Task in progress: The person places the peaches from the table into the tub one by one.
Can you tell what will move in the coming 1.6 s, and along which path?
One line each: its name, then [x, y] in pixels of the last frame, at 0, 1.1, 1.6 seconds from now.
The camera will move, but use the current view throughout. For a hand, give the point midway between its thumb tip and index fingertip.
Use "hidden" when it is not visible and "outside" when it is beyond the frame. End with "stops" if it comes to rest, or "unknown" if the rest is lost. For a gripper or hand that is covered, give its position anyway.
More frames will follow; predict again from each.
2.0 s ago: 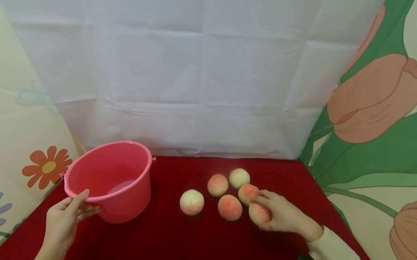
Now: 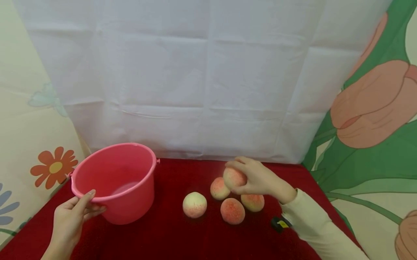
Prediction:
pink and cream peach: [235, 178] [213, 164] [199, 159]
right hand: [230, 179] [207, 164] [193, 159]

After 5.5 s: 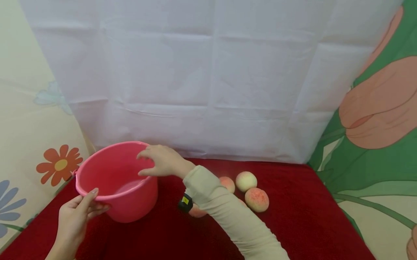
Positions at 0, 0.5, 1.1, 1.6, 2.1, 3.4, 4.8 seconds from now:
right hand: [138, 169] [154, 169] [167, 172] [182, 174] [201, 175] [245, 192] [255, 204]

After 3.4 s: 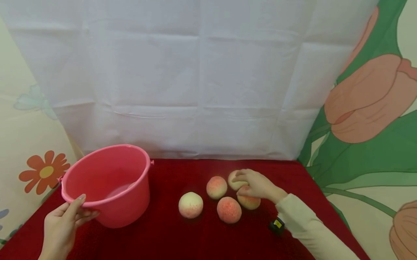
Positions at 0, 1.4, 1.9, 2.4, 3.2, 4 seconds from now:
red and yellow peach: [249, 198] [249, 198] [249, 198] [250, 193] [246, 184] [234, 177]
right hand: [238, 190] [248, 201] [249, 201] [250, 196] [246, 186] [234, 179]

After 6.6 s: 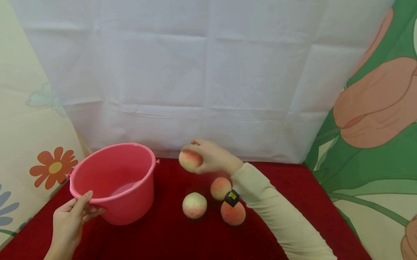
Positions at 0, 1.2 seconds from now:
red and yellow peach: [192, 160] [158, 150]
right hand: [188, 162] [154, 152]

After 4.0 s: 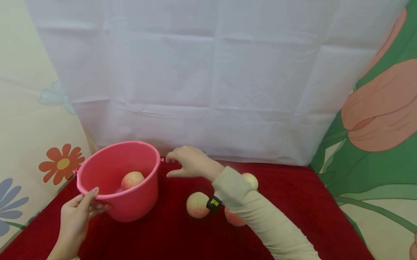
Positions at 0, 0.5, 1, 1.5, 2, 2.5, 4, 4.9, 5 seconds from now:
reddish-pink peach: [237, 213] [237, 213] [237, 213] [237, 213] [237, 213] [237, 213] [237, 212] [238, 198] [239, 197]
right hand: [167, 172] [175, 175] [185, 182] [201, 194] [213, 208] [223, 220] [233, 220] [233, 206] [234, 205]

